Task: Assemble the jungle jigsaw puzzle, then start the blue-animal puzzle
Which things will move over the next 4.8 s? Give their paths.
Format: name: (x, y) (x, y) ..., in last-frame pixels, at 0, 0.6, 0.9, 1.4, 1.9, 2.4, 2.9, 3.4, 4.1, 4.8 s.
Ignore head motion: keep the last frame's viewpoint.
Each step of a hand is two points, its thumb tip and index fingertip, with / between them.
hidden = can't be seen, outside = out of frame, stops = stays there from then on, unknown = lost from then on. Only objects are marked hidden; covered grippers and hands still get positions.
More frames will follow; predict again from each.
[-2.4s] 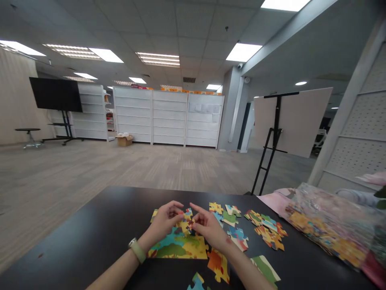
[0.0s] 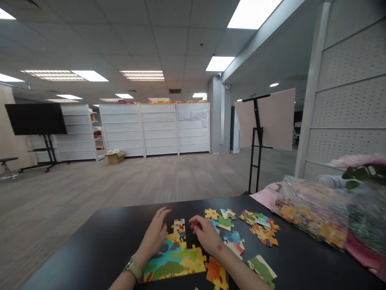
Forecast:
yellow-orange animal puzzle piece: (259, 231) (259, 231) (259, 231) (260, 238) (175, 228) (169, 227) (169, 227) (166, 228) stops
left hand: (163, 224)/(171, 214) (151, 214)/(151, 202) (149, 212)/(148, 195) (153, 215)/(154, 201) (174, 225)/(173, 221) (166, 222)/(168, 216) (165, 223)/(168, 220) (152, 235)/(161, 225) (154, 231)/(162, 228) (154, 231)/(161, 227)
right hand: (197, 225)/(190, 224) (251, 208)/(244, 193) (280, 225)/(271, 211) (262, 247)/(261, 238) (176, 240)/(177, 233) (187, 231)/(182, 231) (189, 235)/(184, 234) (180, 240)/(174, 238) (173, 230)/(165, 231) (172, 232)/(165, 233)

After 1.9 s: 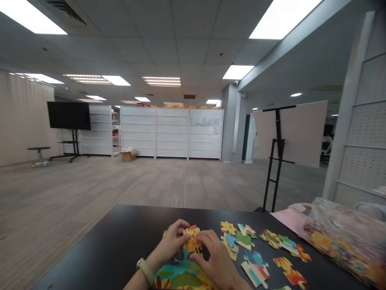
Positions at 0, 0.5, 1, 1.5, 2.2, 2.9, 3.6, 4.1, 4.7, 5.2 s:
yellow-orange animal puzzle piece: (192, 236) (186, 233) (185, 234) (182, 234) (179, 234) (179, 233) (177, 234) (182, 233) stops
left hand: (191, 233)/(190, 228) (181, 227)/(182, 222) (180, 229)/(183, 225) (168, 239)/(176, 229) (169, 235)/(177, 233) (169, 235)/(176, 232) (169, 233)/(174, 231) (165, 239)/(176, 234) (171, 235)/(174, 231) (172, 236)/(173, 234)
right hand: (195, 249)/(195, 241) (207, 242)/(201, 240) (207, 246)/(202, 245) (199, 250)/(192, 246) (189, 237)/(181, 237) (188, 240)/(181, 239) (184, 246)/(180, 238) (177, 257)/(177, 235) (179, 260)/(180, 237) (180, 259)/(181, 239)

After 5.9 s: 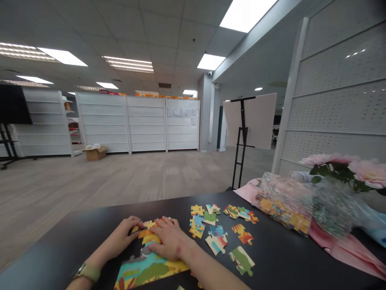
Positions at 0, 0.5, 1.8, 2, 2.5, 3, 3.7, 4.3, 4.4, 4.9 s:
yellow and blue-grey puzzle piece: (197, 230) (197, 229) (135, 244) stops
left hand: (138, 233)/(143, 229) (137, 227)/(142, 229) (138, 234)/(141, 225) (135, 241)/(139, 231) (129, 246)/(137, 235) (128, 248)/(136, 238) (132, 250)/(138, 234) (136, 238)/(140, 236) stops
right hand: (147, 248)/(148, 232) (207, 236)/(191, 227) (171, 221)/(169, 223) (172, 225)/(169, 227) (173, 228)/(168, 229) (173, 230)/(168, 231) (183, 219)/(173, 217) (209, 204)/(202, 196) (202, 211)/(197, 203) (206, 234)/(205, 222)

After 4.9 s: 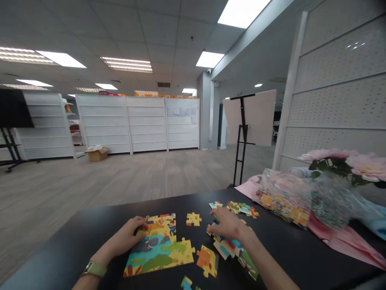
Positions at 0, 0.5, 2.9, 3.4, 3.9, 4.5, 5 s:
orange and red lion puzzle piece: hidden hidden (233, 208) (232, 209) (236, 211) (227, 202) (178, 232)
blue puzzle piece with yellow patches: (213, 230) (261, 228) hidden hidden hidden hidden (260, 226)
right hand: (209, 228)/(208, 217) (258, 227)/(257, 222) (242, 216)/(234, 206) (245, 220)/(233, 212) (241, 214)/(239, 211) (227, 202)/(228, 197) (178, 228)/(178, 223)

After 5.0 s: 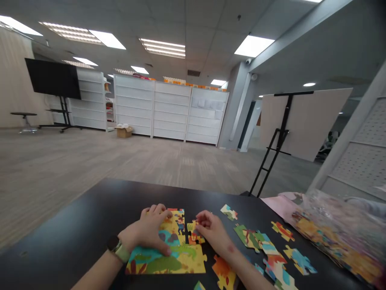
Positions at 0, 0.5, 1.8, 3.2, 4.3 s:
orange and red lion puzzle piece: (195, 231) (192, 232) (197, 247) (214, 243) (212, 245)
orange and yellow corner puzzle piece: (224, 273) (224, 273) (224, 273) (218, 268) (212, 267)
left hand: (168, 255)/(171, 219) (187, 266)/(190, 221) (170, 255)/(176, 215) (168, 254)/(174, 216) (167, 253)/(174, 216)
right hand: (196, 228)/(196, 221) (196, 229)/(194, 225) (204, 239)/(199, 240) (223, 282)/(219, 249) (215, 255)/(209, 239)

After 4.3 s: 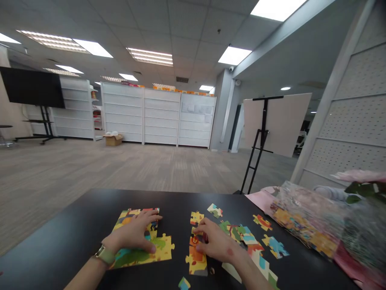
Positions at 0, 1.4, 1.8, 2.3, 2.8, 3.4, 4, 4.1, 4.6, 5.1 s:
orange and red lion puzzle piece: (197, 240) (197, 238) (196, 236) (197, 236) (197, 234) stops
orange and yellow corner puzzle piece: (197, 261) (197, 259) (202, 262) (204, 266) (197, 261) (196, 261) (195, 259) (195, 259) (194, 253) (197, 256)
left hand: (153, 253)/(162, 218) (193, 277)/(200, 261) (200, 285)/(208, 262) (202, 288)/(214, 272) (193, 281)/(202, 262) (189, 279)/(199, 261) (183, 275)/(189, 253) (183, 275)/(188, 252) (185, 274)/(192, 248) (192, 274)/(193, 257)
right hand: (199, 249)/(194, 236) (206, 238)/(194, 229) (205, 236)/(195, 229) (204, 238)/(196, 230) (202, 236)/(200, 231) (203, 233)/(200, 227) (205, 233)/(200, 226) (205, 232)/(200, 226) (203, 234)/(199, 228) (217, 210)/(210, 208)

